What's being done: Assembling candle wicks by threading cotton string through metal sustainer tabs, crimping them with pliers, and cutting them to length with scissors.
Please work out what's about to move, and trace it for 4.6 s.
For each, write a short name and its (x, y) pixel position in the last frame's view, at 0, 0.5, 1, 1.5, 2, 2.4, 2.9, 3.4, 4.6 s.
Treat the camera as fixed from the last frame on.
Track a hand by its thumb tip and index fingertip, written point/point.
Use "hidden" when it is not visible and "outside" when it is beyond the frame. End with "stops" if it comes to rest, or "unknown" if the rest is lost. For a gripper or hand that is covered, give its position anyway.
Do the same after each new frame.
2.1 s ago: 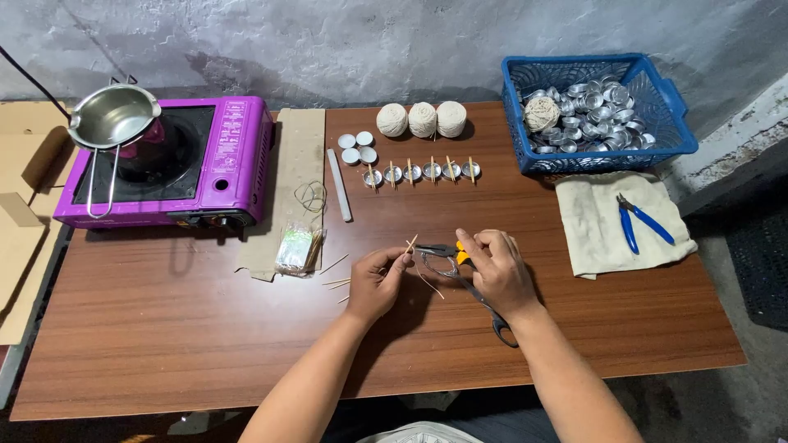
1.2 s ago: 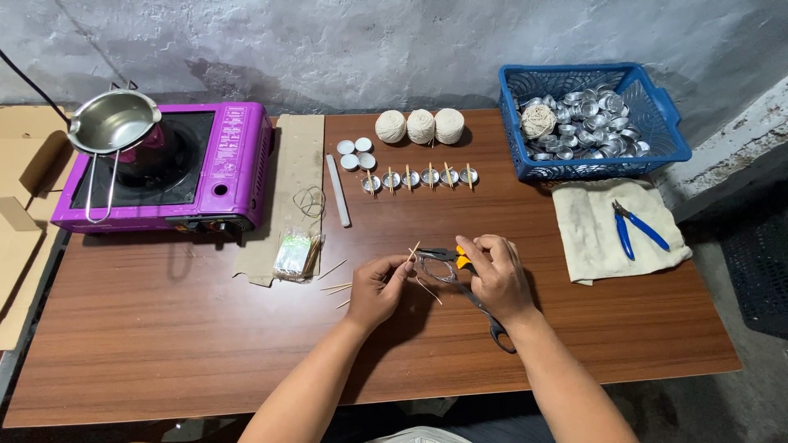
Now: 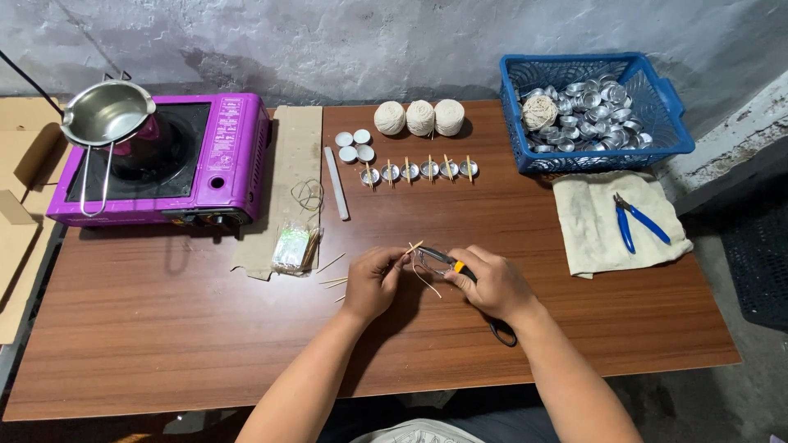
yellow-handled needle-nose pliers: (456, 265) (452, 323) (436, 330) (459, 283) (446, 293) (449, 301) (450, 300) (449, 303) (439, 331)
toothpick wick holder: (412, 249) (420, 289) (410, 266) (412, 254) (409, 253) (414, 263) (414, 275) (415, 275) (407, 285)
length of cotton wick string: (424, 279) (414, 291) (404, 303) (407, 290) (403, 290) (404, 293) (403, 296) (407, 297) (396, 303)
left hand: (405, 255)/(412, 255) (405, 279)/(419, 277) (406, 272)/(413, 266) (412, 268)/(417, 266) (408, 266)/(414, 265) (409, 276)/(414, 274) (414, 279)/(420, 278) (417, 280)/(424, 279) (400, 292)/(400, 270)
right hand: (446, 271)/(448, 255) (463, 313)/(449, 344) (450, 339)/(407, 334) (458, 291)/(457, 261) (448, 298)/(437, 280) (451, 310)/(441, 280) (451, 309)/(442, 287) (446, 307)/(445, 324) (449, 324)/(436, 341)

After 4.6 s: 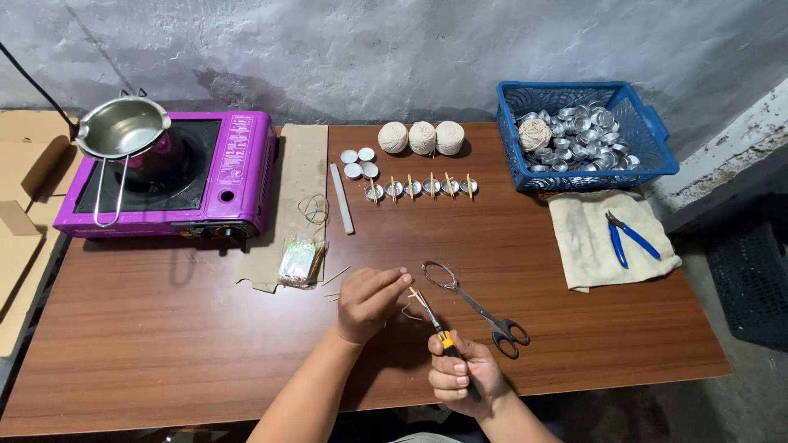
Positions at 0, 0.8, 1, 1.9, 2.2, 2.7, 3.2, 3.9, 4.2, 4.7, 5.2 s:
yellow-handled needle-nose pliers: (446, 340) (483, 285) (500, 243) (494, 253) stops
toothpick wick holder: (416, 294) (406, 286) (415, 279) (435, 281) (437, 283) (437, 285) (444, 272) (444, 279) (443, 281) (443, 278) (436, 274)
length of cotton wick string: (405, 311) (403, 305) (407, 305) (419, 280) (421, 279) (421, 280) (431, 279) (429, 283) (426, 282) (437, 308) (437, 314)
left hand: (409, 300)/(409, 279) (392, 277)/(398, 272) (396, 275)/(402, 272) (420, 287)/(414, 293) (425, 290)/(418, 294) (424, 292)/(422, 293) (434, 286)/(420, 271) (428, 288)/(427, 285) (423, 285)/(421, 286) (428, 286)/(411, 285) (418, 284)/(423, 280)
right hand: (453, 334)/(441, 351) (487, 288)/(478, 277) (494, 253)/(499, 236) (437, 291)/(442, 269) (439, 289)/(443, 274) (445, 282)/(446, 281) (458, 276)/(455, 273) (464, 280)/(460, 284) (460, 278)/(458, 280) (462, 276)/(459, 275) (471, 282)/(475, 258)

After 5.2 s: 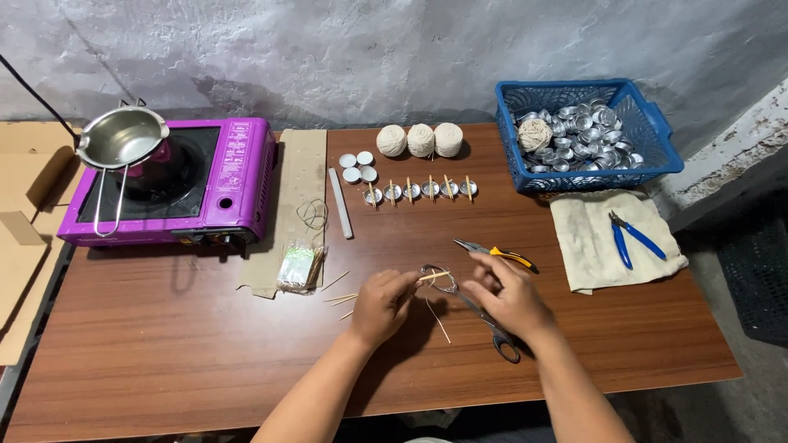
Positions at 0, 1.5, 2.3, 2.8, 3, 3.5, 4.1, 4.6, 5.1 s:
black-handled scissors: (495, 330) (449, 337) (443, 321) (445, 324) (446, 325) (453, 322) (497, 322) (490, 321) (491, 326)
toothpick wick holder: (433, 276) (425, 269) (425, 268) (425, 268) (425, 269) (417, 261) (417, 260) (419, 264) (425, 272)
left hand: (416, 287)/(421, 283) (415, 282)/(420, 276) (414, 280)/(416, 276) (413, 279)/(414, 279) (413, 279)/(414, 279) (406, 273)/(409, 276) (405, 272)/(418, 280) (408, 274)/(419, 278) (416, 279)/(420, 296)
right hand: (468, 284)/(472, 259) (462, 362)/(439, 343) (468, 334)/(430, 337) (464, 333)/(432, 333) (464, 334)/(433, 333) (442, 337)/(438, 323) (497, 345)/(506, 330) (501, 343)/(498, 330) (436, 273)/(436, 268)

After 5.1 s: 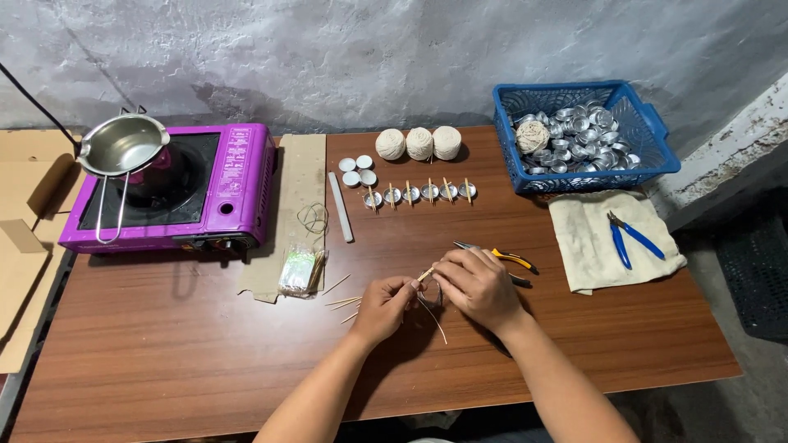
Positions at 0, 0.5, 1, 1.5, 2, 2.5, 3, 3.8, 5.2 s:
toothpick wick holder: (425, 274) (427, 272) (428, 273) (431, 275) (430, 275) (431, 304) (427, 279) (436, 287) (382, 248)
length of cotton wick string: (433, 316) (433, 317) (434, 317) (434, 316) (434, 318) (436, 323) (435, 319) (437, 325) (422, 302)
left hand: (416, 281)/(420, 298) (417, 282)/(423, 295) (418, 281)/(426, 290) (420, 284)/(427, 292) (416, 285)/(421, 295) (416, 305)/(419, 318) (413, 289)/(422, 299) (432, 298)/(434, 301) (385, 261)/(388, 263)
right hand: (436, 275)/(435, 270) (432, 275)/(436, 274) (434, 275)/(434, 276) (436, 274)/(430, 265) (430, 274)/(427, 271) (440, 301)/(441, 296) (445, 287)/(452, 264) (443, 274)/(441, 280) (421, 213)/(417, 212)

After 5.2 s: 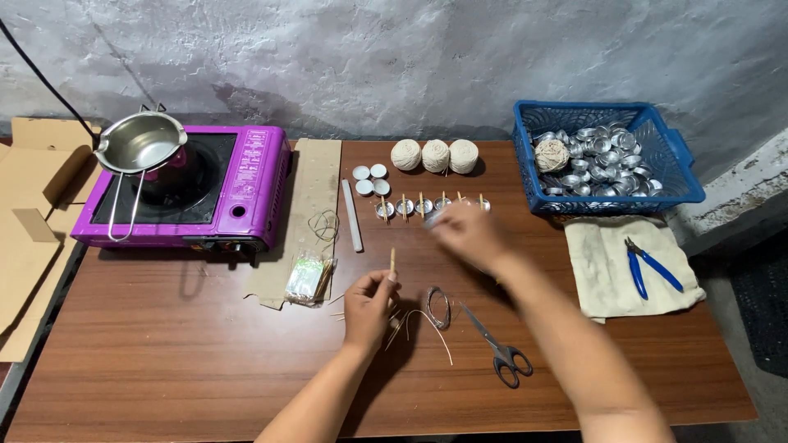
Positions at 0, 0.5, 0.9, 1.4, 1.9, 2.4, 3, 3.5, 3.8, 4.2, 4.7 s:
toothpick wick holder: (393, 262) (375, 253) (384, 255) (393, 247) (388, 236) stops
aluminium tealight cup: (435, 219) (390, 234) stops
pair of toothpicks: hidden hidden hidden hidden hidden hidden hidden (388, 310) (388, 303) (390, 300) (395, 284)
left hand: (395, 276)/(397, 277) (378, 267)/(380, 267) (385, 266)/(388, 265) (373, 265)/(375, 261) (377, 268)/(379, 264) (378, 269)/(380, 266) (391, 283)/(389, 279) (377, 312)/(376, 304) (383, 310)/(381, 306) (378, 305)/(372, 300) (391, 294)/(388, 295)
right hand: (435, 229)/(431, 228) (395, 248)/(395, 232) (389, 283)/(385, 277) (395, 261)/(394, 268) (389, 249)/(390, 257) (387, 250)/(390, 260) (445, 277)/(439, 270) (456, 267)/(454, 266) (451, 268)/(450, 268) (450, 269)/(449, 268) (447, 272)/(445, 272)

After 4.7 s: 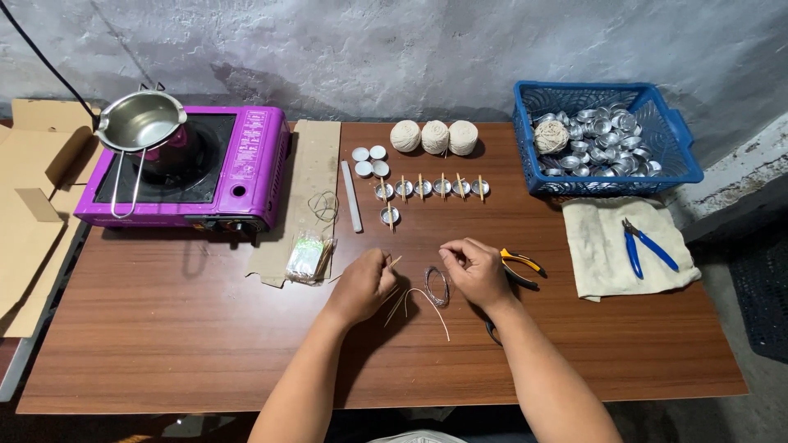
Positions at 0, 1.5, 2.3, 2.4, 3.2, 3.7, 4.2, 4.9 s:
length of cotton wick string: (428, 298) (428, 298) (428, 298) (428, 298) (428, 298) (419, 293) (412, 282) (423, 271)
pair of toothpicks: (393, 263) (401, 263) (399, 252) (397, 252) (392, 250) (386, 243) (391, 246) (422, 277)
coil of thin wire: (436, 287) (436, 287) (436, 287) (436, 287) (443, 270) (432, 263) stops
left hand: (388, 273)/(386, 274) (401, 268)/(405, 261) (403, 263)/(407, 254) (403, 262)/(407, 253) (398, 255)/(400, 247) (391, 253)/(387, 244) (397, 255)/(392, 249) (424, 290)/(424, 278)
right hand: (444, 251)/(441, 252) (430, 264)/(428, 262) (446, 265)/(444, 258) (447, 263)/(444, 258) (441, 252)/(440, 249) (418, 293)/(416, 287) (413, 285)/(420, 282) (432, 264)/(423, 264)

